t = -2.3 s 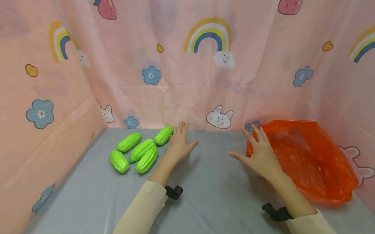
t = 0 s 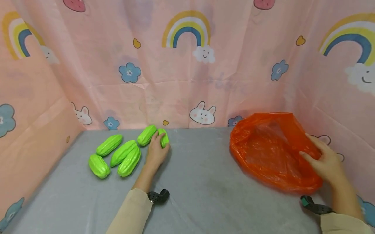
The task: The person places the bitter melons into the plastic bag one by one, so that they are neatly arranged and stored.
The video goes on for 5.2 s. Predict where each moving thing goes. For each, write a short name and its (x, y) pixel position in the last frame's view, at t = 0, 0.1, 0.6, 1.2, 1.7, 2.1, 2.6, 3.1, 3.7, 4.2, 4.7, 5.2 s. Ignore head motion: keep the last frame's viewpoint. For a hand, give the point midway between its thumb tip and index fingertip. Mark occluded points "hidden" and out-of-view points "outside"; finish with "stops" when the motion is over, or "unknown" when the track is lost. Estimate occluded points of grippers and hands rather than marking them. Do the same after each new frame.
orange plastic bag: (275, 152) (273, 151) (261, 148) (252, 147) (253, 148) (253, 147) (255, 148) (252, 149) stops
green bitter melon: (163, 138) (163, 138) (163, 138) (162, 137) (162, 137) (169, 131) (184, 124) (202, 121) (217, 122) (225, 131) (229, 137) (228, 141)
left hand: (173, 138) (173, 138) (172, 139) (170, 138) (169, 137) (175, 133) (190, 124) (207, 118) (221, 119) (229, 127) (234, 133) (235, 138)
right hand: (306, 142) (303, 141) (292, 137) (279, 134) (282, 138) (281, 137) (281, 136) (279, 135) (277, 135) (274, 135) stops

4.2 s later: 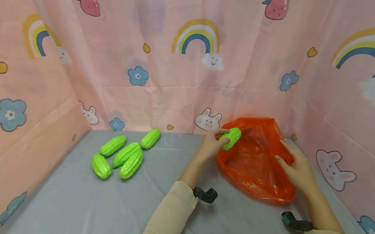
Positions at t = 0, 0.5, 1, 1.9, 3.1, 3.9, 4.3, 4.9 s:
green bitter melon: (230, 138) (234, 145) (233, 150) (231, 154) stops
left hand: (235, 135) (239, 142) (240, 147) (239, 152) (238, 145) (219, 131) (208, 129) (188, 128)

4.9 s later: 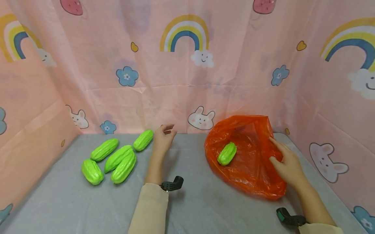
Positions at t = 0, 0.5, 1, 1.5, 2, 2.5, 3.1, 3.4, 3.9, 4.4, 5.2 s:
green bitter melon: (144, 140) (144, 140) (144, 140) (145, 139) (145, 139) (150, 134) (163, 133) (173, 133) (182, 144) (183, 149) (183, 152)
left hand: (181, 127) (170, 128) (159, 131) (157, 134) (156, 136) (159, 131) (171, 128) (180, 128) (187, 138) (186, 144) (188, 146)
right hand: (275, 145) (275, 145) (274, 145) (275, 146) (275, 146) (277, 144) (282, 144) (288, 145) (290, 158) (289, 161) (289, 164)

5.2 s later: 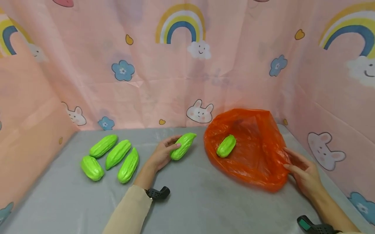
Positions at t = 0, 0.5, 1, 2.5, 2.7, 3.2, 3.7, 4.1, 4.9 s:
green bitter melon: (183, 146) (185, 147) (185, 147) (211, 140) (217, 140) (230, 144) (240, 145) (235, 143) (239, 151)
left hand: (187, 140) (189, 140) (189, 141) (219, 134) (225, 133) (238, 134) (248, 136) (243, 134) (250, 144)

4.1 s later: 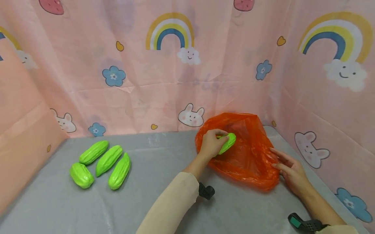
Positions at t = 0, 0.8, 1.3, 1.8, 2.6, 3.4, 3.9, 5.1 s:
green bitter melon: (226, 144) (230, 152) (231, 158) (231, 151) (228, 148) (226, 152) stops
left hand: (233, 135) (240, 145) (241, 150) (240, 152) (237, 147) (231, 145) (207, 151) (132, 143)

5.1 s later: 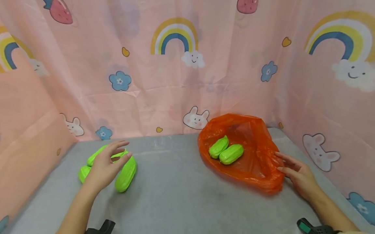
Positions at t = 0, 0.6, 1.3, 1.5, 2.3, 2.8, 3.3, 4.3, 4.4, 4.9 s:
green bitter melon with a pointed tip: (126, 174) (126, 174) (126, 174) (126, 174) (126, 174) (126, 175) (126, 175) (132, 169) (132, 168) (146, 163)
left hand: (137, 146) (136, 154) (139, 162) (138, 163) (138, 167) (139, 168) (139, 169) (143, 162) (144, 161) (157, 156)

